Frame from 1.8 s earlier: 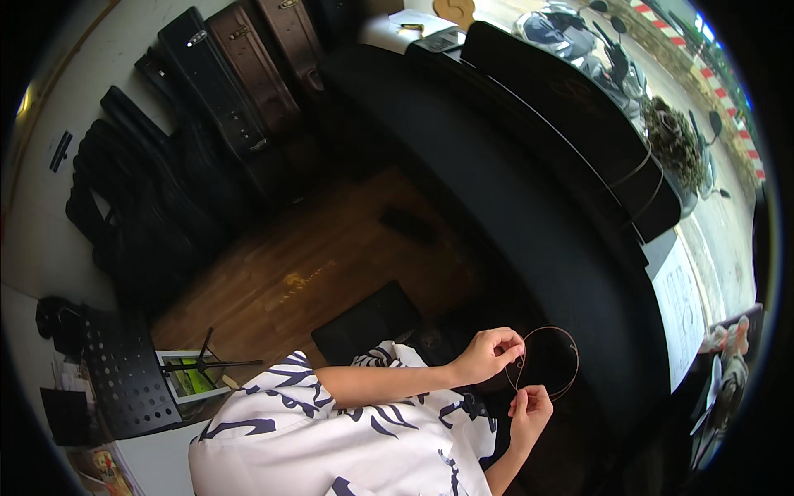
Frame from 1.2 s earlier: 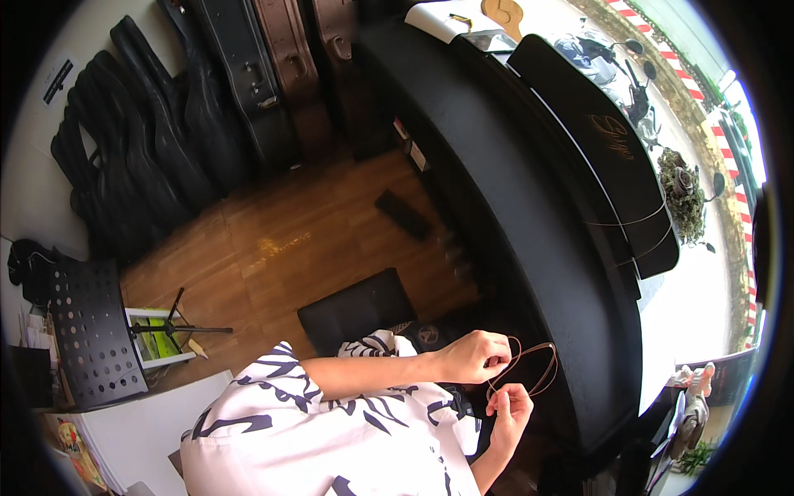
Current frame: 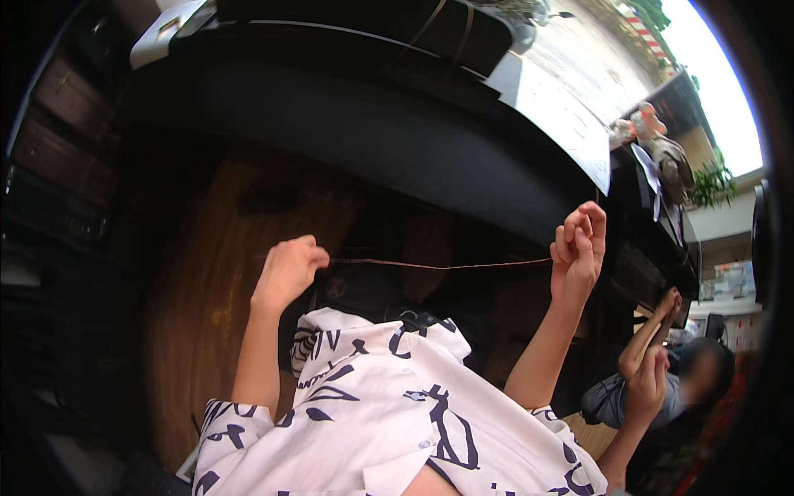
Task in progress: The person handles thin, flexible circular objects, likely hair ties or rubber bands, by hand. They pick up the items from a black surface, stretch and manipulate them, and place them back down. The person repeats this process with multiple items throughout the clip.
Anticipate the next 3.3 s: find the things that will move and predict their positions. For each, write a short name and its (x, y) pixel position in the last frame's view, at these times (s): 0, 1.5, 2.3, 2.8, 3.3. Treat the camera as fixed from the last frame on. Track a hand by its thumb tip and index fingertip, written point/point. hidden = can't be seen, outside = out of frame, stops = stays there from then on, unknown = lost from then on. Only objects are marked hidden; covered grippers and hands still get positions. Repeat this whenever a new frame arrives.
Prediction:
copper-colored guitar string: (440, 268) (286, 35) outside (297, 32) (289, 52)
left hand: (320, 260)/(324, 261) (258, 332)/(266, 340) (312, 39)/(303, 57) (337, 71)/(330, 83) (341, 70)/(344, 73)
right hand: (575, 228)/(583, 206) outside outside (422, 123)/(416, 119) (494, 242)/(485, 243)

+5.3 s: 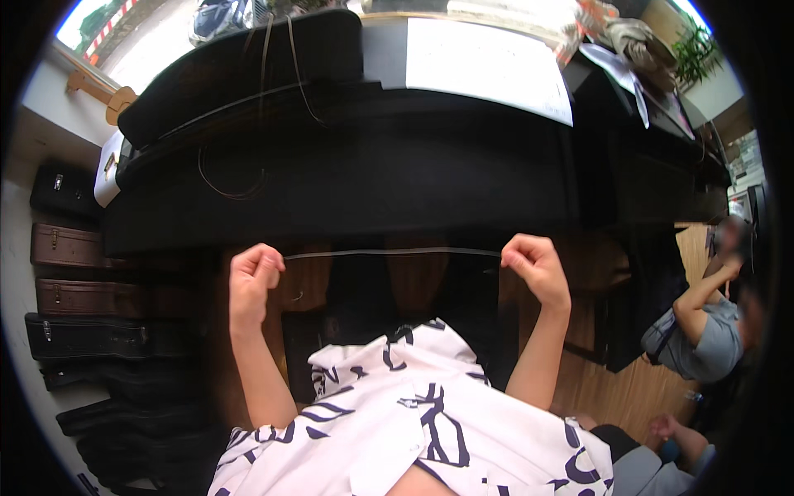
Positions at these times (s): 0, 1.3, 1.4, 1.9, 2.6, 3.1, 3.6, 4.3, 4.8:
thin silver guitar string: (395, 250) (315, 202) (325, 211) (352, 260) (361, 281) (352, 289) (336, 295) (475, 295) (457, 290)
left hand: (272, 247)/(277, 268) (285, 242)/(298, 259) (304, 243)/(314, 266) (364, 259)/(388, 266) (372, 284)/(371, 268) (362, 276)/(368, 268) (355, 270)/(364, 264) (464, 286)/(469, 298) (450, 290)/(450, 294)
right hand: (505, 251)/(506, 260) (503, 257)/(505, 255) (497, 269)/(500, 266) (363, 286)/(360, 279) (392, 265)/(387, 268) (383, 291)/(366, 259) (378, 311)/(353, 301) (424, 338)/(412, 342) (464, 283)/(452, 278)

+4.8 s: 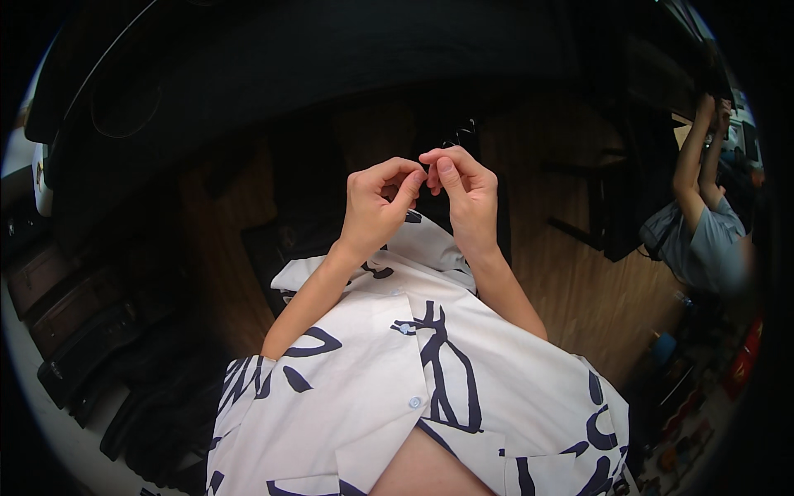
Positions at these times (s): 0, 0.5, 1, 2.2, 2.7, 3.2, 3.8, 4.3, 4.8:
thin silver guitar string: (428, 171) (435, 191) (447, 194) (457, 170) (474, 173) (454, 167) (374, 188) (301, 182) (319, 163)
left hand: (421, 172)/(423, 176) (430, 197)/(413, 218) (435, 208)/(407, 232) (414, 194)/(390, 223) (445, 194)/(451, 209) (455, 184)/(467, 177) (378, 209)/(377, 201) (314, 192)/(316, 184) (318, 166)/(322, 162)
right hand: (439, 160)/(422, 156) (462, 150)/(457, 173) (491, 131)/(492, 161) (553, 115)/(541, 147) (535, 123)/(522, 158) (480, 156)/(453, 172) (387, 215)/(379, 215) (328, 202)/(324, 202) (328, 171)/(332, 182)

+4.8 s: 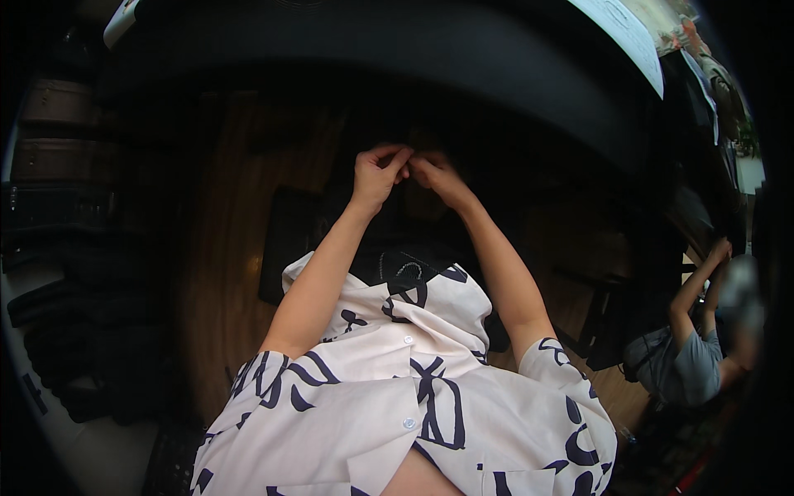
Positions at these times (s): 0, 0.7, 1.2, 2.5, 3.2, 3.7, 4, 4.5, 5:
thin silver guitar string: (409, 151) (400, 161) (406, 163) (413, 166) stops
left hand: (409, 152)/(413, 152) (377, 157)/(382, 159) (376, 158)/(381, 164) (411, 169)/(409, 165) (409, 168)/(414, 159) (403, 162)/(405, 164) (410, 171)/(408, 167) (403, 163)/(401, 159) (409, 168)/(405, 165)
right hand: (412, 163)/(409, 175) (411, 163)/(407, 166) (430, 151)/(434, 159) (409, 165)/(408, 163) (407, 175)/(405, 168) (415, 168)/(412, 166) (417, 163)/(415, 163) (413, 169)/(417, 172) (419, 159)/(419, 161)

